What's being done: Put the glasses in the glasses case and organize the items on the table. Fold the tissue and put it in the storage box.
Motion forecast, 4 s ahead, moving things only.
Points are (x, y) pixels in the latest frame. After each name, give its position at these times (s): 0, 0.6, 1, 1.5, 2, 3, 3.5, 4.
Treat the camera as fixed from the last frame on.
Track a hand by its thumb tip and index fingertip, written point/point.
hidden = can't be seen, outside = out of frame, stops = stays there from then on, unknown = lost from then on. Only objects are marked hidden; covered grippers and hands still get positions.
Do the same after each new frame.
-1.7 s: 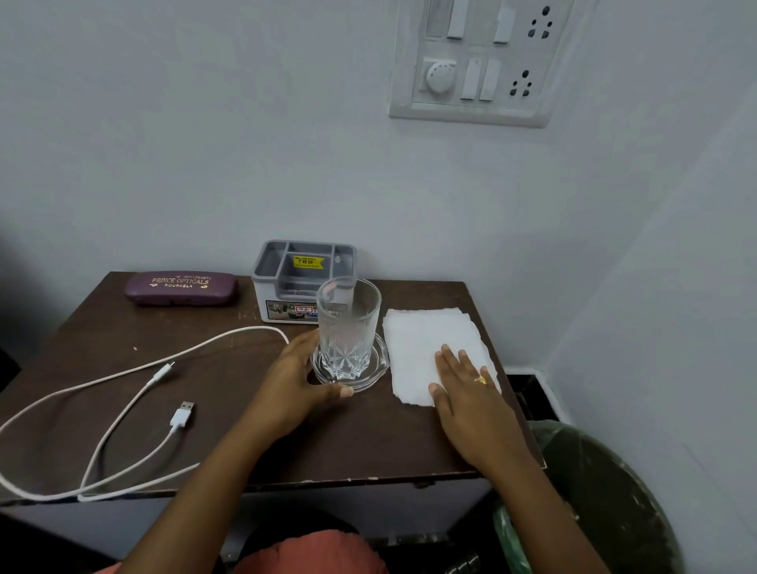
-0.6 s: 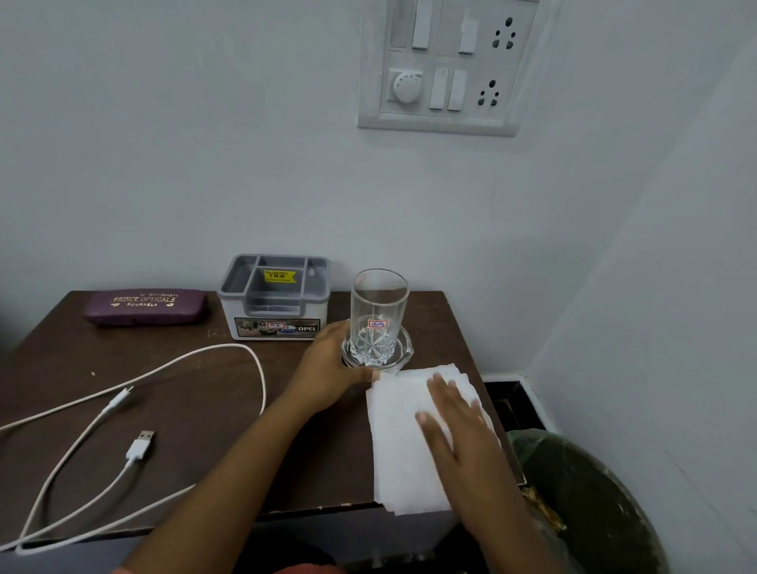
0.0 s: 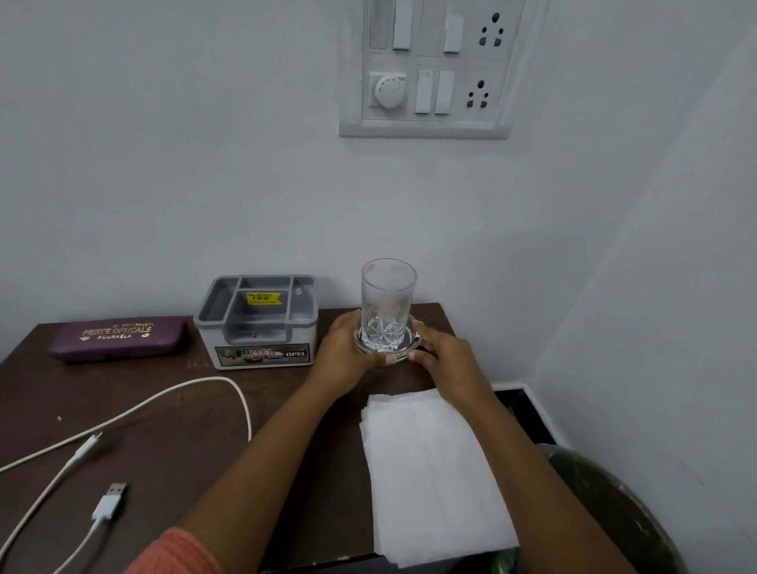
white tissue paper: (433, 476) (425, 472) (402, 458) (365, 457) (365, 456) (363, 455) (366, 461) (361, 448)
left hand: (396, 361)/(381, 314) (399, 408)/(385, 350) (355, 518)/(340, 489) (344, 492)/(365, 439) (371, 436)/(379, 411) (362, 423)/(374, 419) (327, 432)/(337, 419) (307, 425)/(302, 387)
right hand: (410, 354)/(410, 316) (429, 416)/(434, 369) (387, 468)/(393, 457) (405, 406)/(402, 384) (388, 408)/(388, 408) (383, 439)/(382, 429) (395, 416)/(386, 412) (386, 413)/(385, 418)

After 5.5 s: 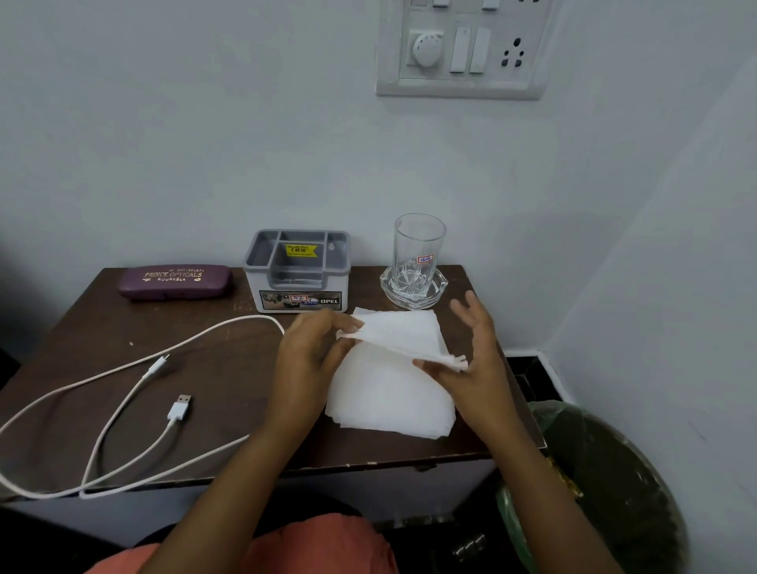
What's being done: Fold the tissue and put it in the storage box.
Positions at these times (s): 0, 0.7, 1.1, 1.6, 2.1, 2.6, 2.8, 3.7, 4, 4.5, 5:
white tissue paper: (395, 367) (393, 359) (375, 373) (359, 381) (343, 374) (305, 263) (296, 187) (294, 215) (303, 216) stops
left hand: (351, 335)/(359, 331) (370, 348)/(375, 342) (310, 376)/(330, 361) (329, 325)/(353, 367) (344, 331)/(341, 352) (281, 263)/(291, 259) (270, 187)/(276, 187) (291, 223)/(288, 217) (297, 233)/(292, 220) (292, 231)/(285, 228) (292, 228)/(287, 225)
right hand: (416, 359)/(454, 297) (421, 355)/(412, 343) (432, 362)/(406, 351) (399, 347)/(384, 376) (386, 301)/(359, 323) (302, 305)/(304, 278) (303, 223)/(308, 209) (300, 230)/(301, 211) (300, 233)/(302, 203) (306, 230)/(303, 210) (303, 223)/(299, 197)

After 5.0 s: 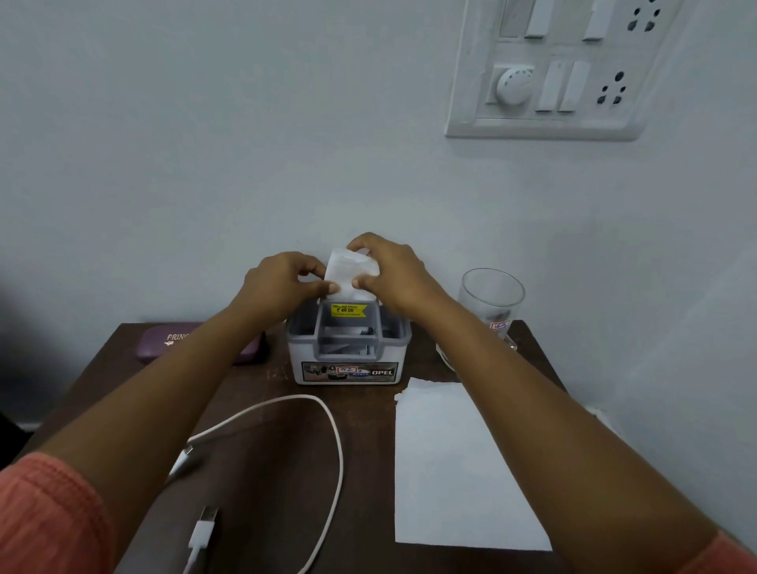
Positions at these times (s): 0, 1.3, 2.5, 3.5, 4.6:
white tissue paper: (351, 275) (370, 284) stops
white tissue paper: (455, 467) (455, 467) (463, 445) (488, 492) (468, 538)
left hand: (338, 284)/(333, 281) (317, 297)/(317, 286) (437, 497)/(441, 478) (468, 501)/(502, 492) (422, 537)/outside
right hand: (352, 279)/(347, 248) (475, 361)/(476, 337) (528, 465)/(519, 470) (579, 487)/(520, 480) (542, 536)/(526, 542)

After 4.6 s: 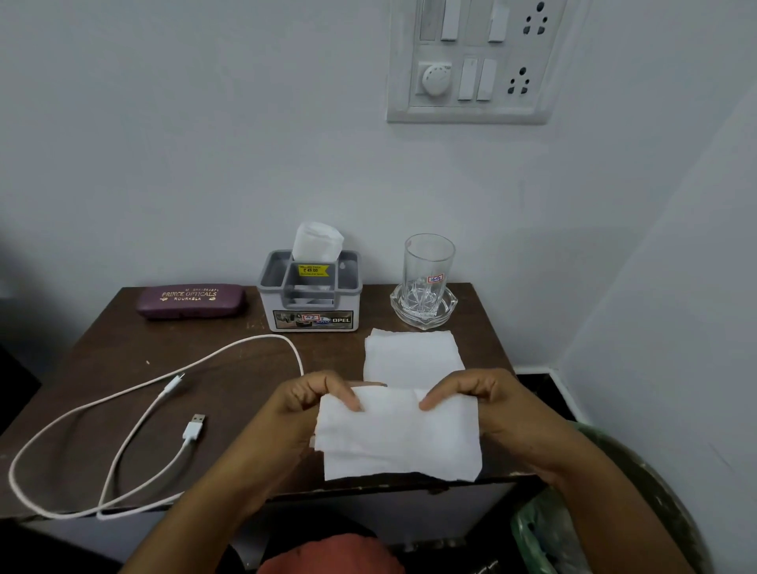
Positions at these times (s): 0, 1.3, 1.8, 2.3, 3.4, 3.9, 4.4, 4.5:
white tissue paper: (399, 433) (327, 300) (298, 245) (300, 250) (311, 253) (314, 254) stops
left hand: (349, 412)/(362, 419) (316, 298)/(325, 287) (293, 243)/(297, 237) (304, 263)/(299, 254) (311, 264)/(298, 262) (310, 254)/(295, 253) (289, 248)/(279, 237) (283, 268)/(278, 262)
right hand: (439, 414)/(419, 410) (334, 348)/(340, 341) (305, 272)/(314, 270) (324, 267)/(316, 236) (319, 267)/(319, 231) (320, 252)/(320, 224) (335, 255)/(345, 226) (367, 264)/(375, 249)

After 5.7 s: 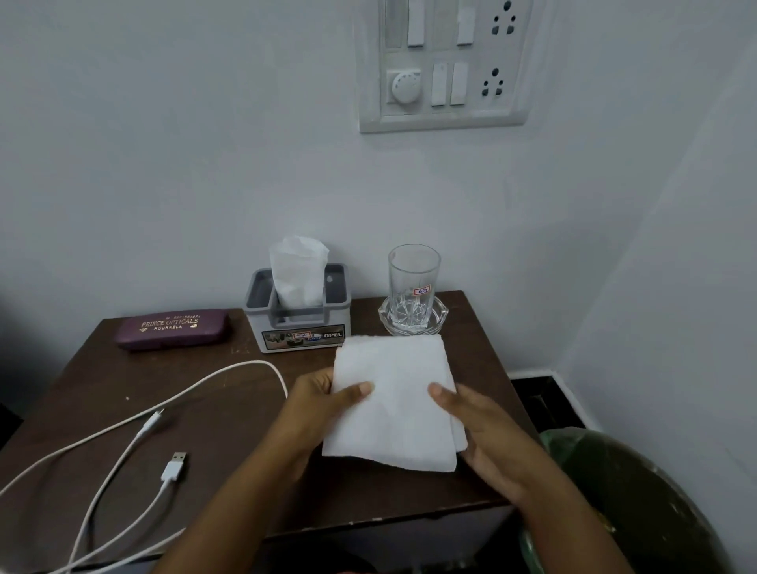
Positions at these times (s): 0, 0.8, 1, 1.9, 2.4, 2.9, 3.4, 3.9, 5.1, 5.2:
white tissue paper: (394, 400) (377, 415) (377, 416) (377, 416) (376, 413) (376, 413) (381, 410) (384, 408) (375, 422) (375, 419)
left hand: (372, 388)/(376, 385) (349, 397)/(364, 397) (348, 398)/(364, 400) (342, 393)/(354, 392) (336, 398)/(351, 393) (336, 397)/(351, 392) (342, 387)/(354, 390) (351, 397)/(356, 387) (334, 404)/(349, 389) (334, 408)/(350, 392)
right hand: (429, 388)/(413, 379) (438, 429)/(440, 428) (424, 407)/(423, 407) (429, 452)/(427, 456) (440, 461)/(438, 463) (437, 466)/(433, 467) (459, 385)/(443, 391) (447, 443)/(448, 436) (401, 408)/(387, 394) (403, 415)/(389, 390)

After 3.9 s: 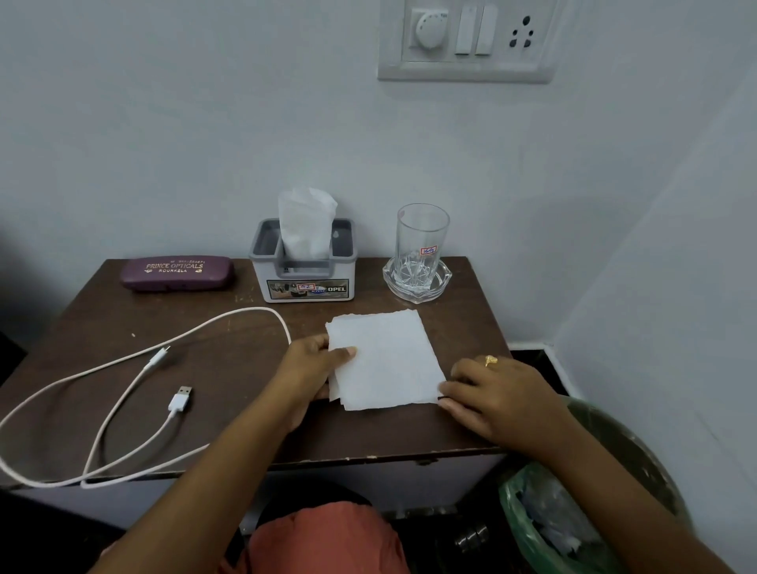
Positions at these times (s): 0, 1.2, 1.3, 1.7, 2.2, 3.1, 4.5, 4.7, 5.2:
white tissue paper: (383, 360) (375, 369) (375, 367) (377, 377) (375, 362) (348, 339) (299, 237) stops
left hand: (353, 348)/(357, 340) (337, 349)/(352, 338) (337, 354)/(352, 340) (324, 366)/(332, 369) (323, 259)/(370, 335) (336, 338)/(348, 332) (288, 232)/(284, 229) (287, 233)/(282, 232) (288, 238)/(281, 240)
right hand: (442, 394)/(444, 388) (401, 357)/(387, 345) (403, 364)/(390, 342) (431, 357)/(404, 365) (408, 343)/(407, 358) (343, 374)/(338, 361) (305, 257)/(305, 225) (301, 248)/(300, 207) (309, 246)/(303, 218)

